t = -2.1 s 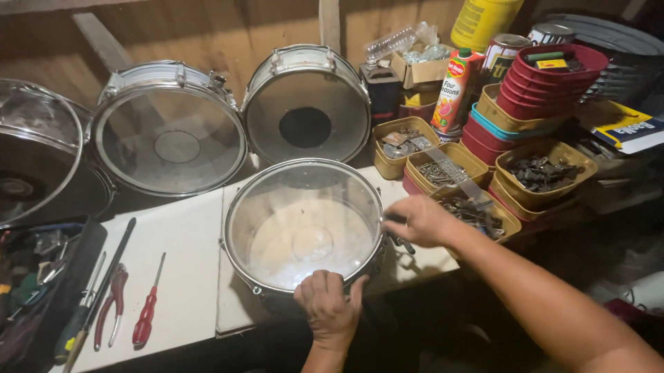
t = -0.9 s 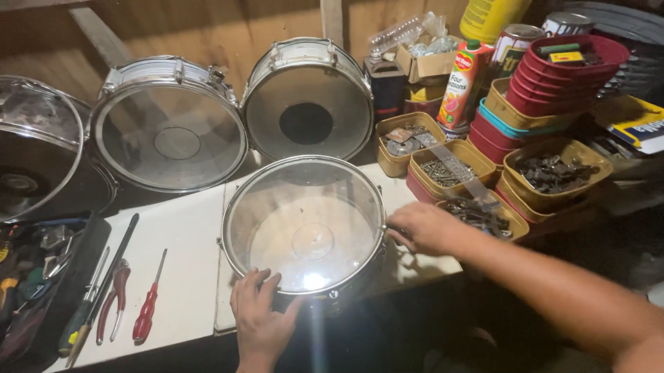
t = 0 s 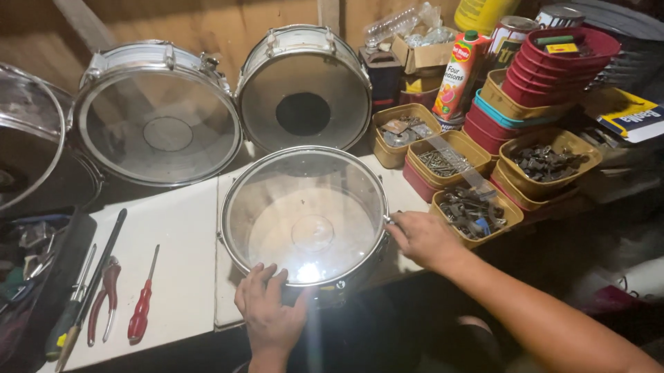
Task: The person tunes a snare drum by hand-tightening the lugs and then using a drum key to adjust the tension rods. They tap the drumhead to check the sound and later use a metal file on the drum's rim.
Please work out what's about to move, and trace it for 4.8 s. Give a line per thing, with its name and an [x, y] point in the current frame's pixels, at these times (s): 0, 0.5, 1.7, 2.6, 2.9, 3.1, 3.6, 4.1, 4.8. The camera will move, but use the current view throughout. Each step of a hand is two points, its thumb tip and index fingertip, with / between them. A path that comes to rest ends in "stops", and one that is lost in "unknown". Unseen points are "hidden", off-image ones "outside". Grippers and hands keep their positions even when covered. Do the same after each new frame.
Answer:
drum key with long metal wrench handle: [396, 223] [433, 201] [349, 186] [442, 189] [442, 211] [437, 215] [402, 194] [404, 200] [408, 212]
left hand: [311, 287]/[285, 275] [347, 280]/[306, 295] [352, 272]/[317, 285] [350, 277]/[321, 288] [350, 277]/[322, 288] [351, 279]/[323, 289] [356, 275]/[331, 289] [363, 279]/[342, 268] [310, 294]/[283, 271]
right hand: [385, 229]/[389, 222] [451, 210]/[454, 193] [309, 181]/[301, 185] [480, 180]/[484, 178] [481, 235]/[487, 227] [471, 242]/[478, 237] [385, 199]/[410, 204] [388, 210]/[393, 199] [383, 248]/[380, 234]

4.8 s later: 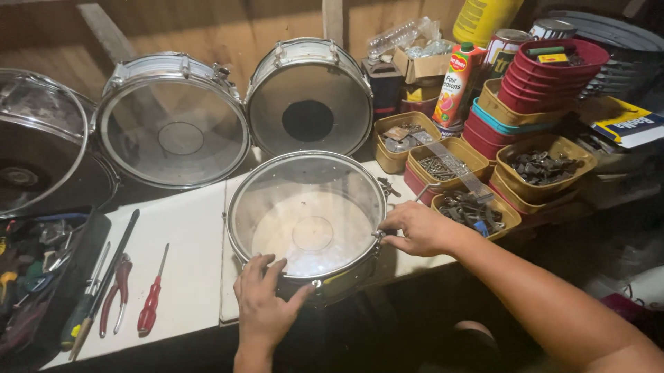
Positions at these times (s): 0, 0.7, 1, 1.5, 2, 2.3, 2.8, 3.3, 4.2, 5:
drum key with long metal wrench handle: [406, 210] [392, 223] [410, 207] [404, 187] [405, 184] [413, 187] [411, 210] [350, 222] [392, 159] [428, 188]
left hand: [311, 287]/[285, 264] [333, 286]/[297, 282] [357, 288]/[326, 289] [364, 272]/[340, 267] [308, 283]/[277, 280] [319, 278]/[285, 277] [330, 273]/[295, 281] [332, 271]/[297, 279] [330, 277]/[295, 282] [335, 278]/[300, 279]
right hand: [381, 244]/[379, 232] [383, 232]/[387, 218] [425, 209]/[412, 201] [410, 182]/[406, 176] [410, 181]/[410, 165] [422, 183]/[427, 175] [439, 257]/[425, 236] [340, 231]/[330, 234] [381, 121]/[391, 123] [473, 194]/[472, 192]

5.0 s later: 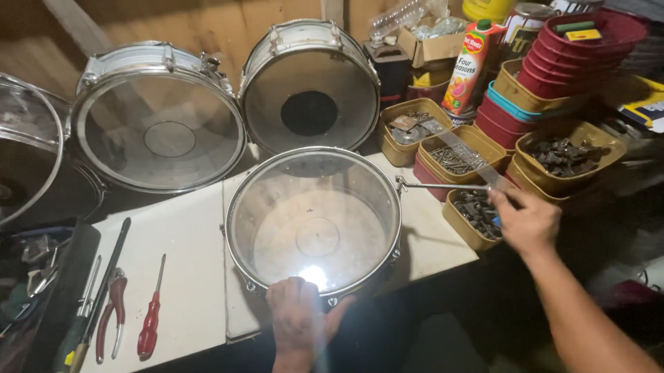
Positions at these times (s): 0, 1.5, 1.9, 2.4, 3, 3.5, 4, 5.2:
drum key with long metal wrench handle: [446, 186] [403, 212] [405, 208] [403, 203] [413, 198] [434, 205] [412, 246] [435, 193]
left hand: [353, 298]/[313, 299] [365, 275]/[330, 287] [368, 277]/[335, 282] [359, 306]/[326, 293] [312, 299]/[275, 299] [344, 301]/[304, 308] [348, 304]/[314, 312] [350, 304]/[314, 312]
right hand: [497, 192]/[495, 190] [393, 221]/[394, 206] [402, 220]/[392, 211] [395, 210]/[386, 198] [436, 195]/[424, 185] [471, 227]/[463, 196] [430, 298]/[416, 285] [466, 169]/[471, 173]

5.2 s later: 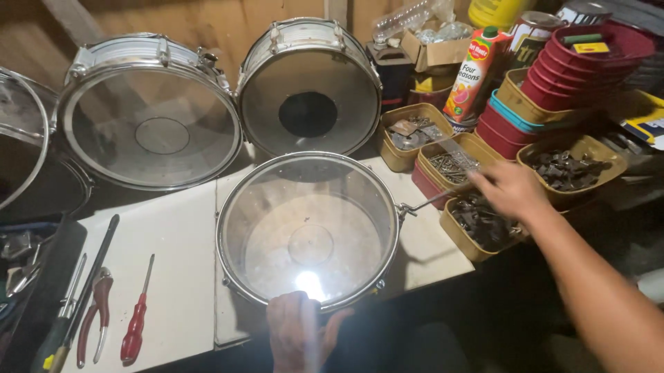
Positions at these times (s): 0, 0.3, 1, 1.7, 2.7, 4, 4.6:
drum key with long metal wrench handle: [438, 198] [451, 216] [406, 200] [402, 193] [405, 192] [481, 338] [430, 344]
left hand: [351, 311]/[314, 318] [355, 310]/[316, 320] [363, 303]/[327, 317] [301, 253]/[300, 243] [290, 230]/[306, 214] [297, 225]/[296, 203] [300, 234]/[314, 216]
right hand: [471, 175]/[475, 178] [489, 225]/[496, 219] [396, 201]/[416, 207] [400, 194]/[412, 199] [400, 193]/[412, 200] [478, 333]/[490, 357] [425, 336]/[421, 342]

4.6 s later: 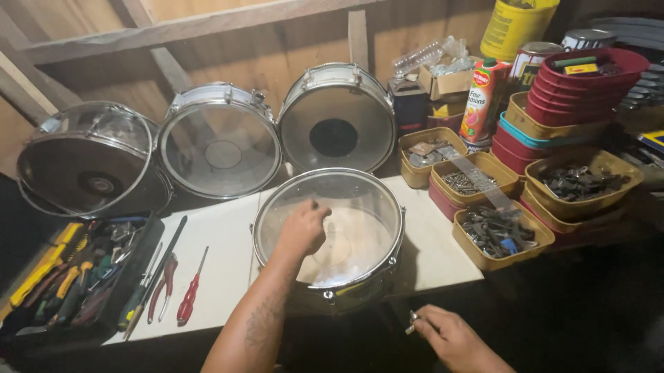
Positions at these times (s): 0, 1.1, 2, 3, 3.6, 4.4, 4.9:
black snare drum with clear head: [328, 231] [328, 231] [328, 231] [328, 231] [327, 227] [315, 226] [316, 227]
drum key with long metal wrench handle: [413, 322] [388, 301] [206, 292] [205, 278] stops
left hand: [314, 227]/[328, 215] [386, 364]/[391, 346] [214, 314]/[196, 313] [288, 313]/[274, 305] [297, 270]/[266, 272] [276, 263]/[259, 256] [273, 263]/[255, 255]
right hand: [416, 322]/[414, 330] [395, 288]/[373, 305] [228, 318]/[237, 334] [400, 328]/[397, 323] [391, 266]/[393, 259] [500, 224]/[503, 220] [505, 219]/[504, 215]

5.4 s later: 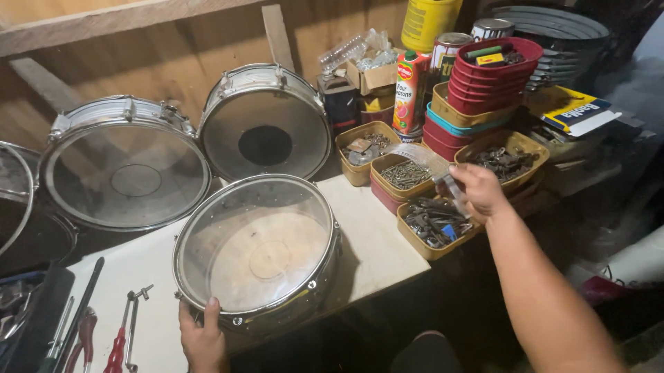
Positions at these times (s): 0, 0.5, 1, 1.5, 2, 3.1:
metal snare wire strip: [424, 159] [377, 136] [254, 207] [241, 257] [274, 298] [286, 274]
left hand: [211, 300]/[191, 292] [208, 300]/[171, 301] [269, 269]/[270, 258] [173, 254]/[204, 238] [193, 241]/[194, 228] [295, 279]/[290, 273]
right hand: [450, 168]/[449, 174] [429, 165]/[424, 163] [303, 226]/[300, 227] [317, 302]/[315, 300] [346, 340]/[342, 337] [295, 269]/[294, 264]

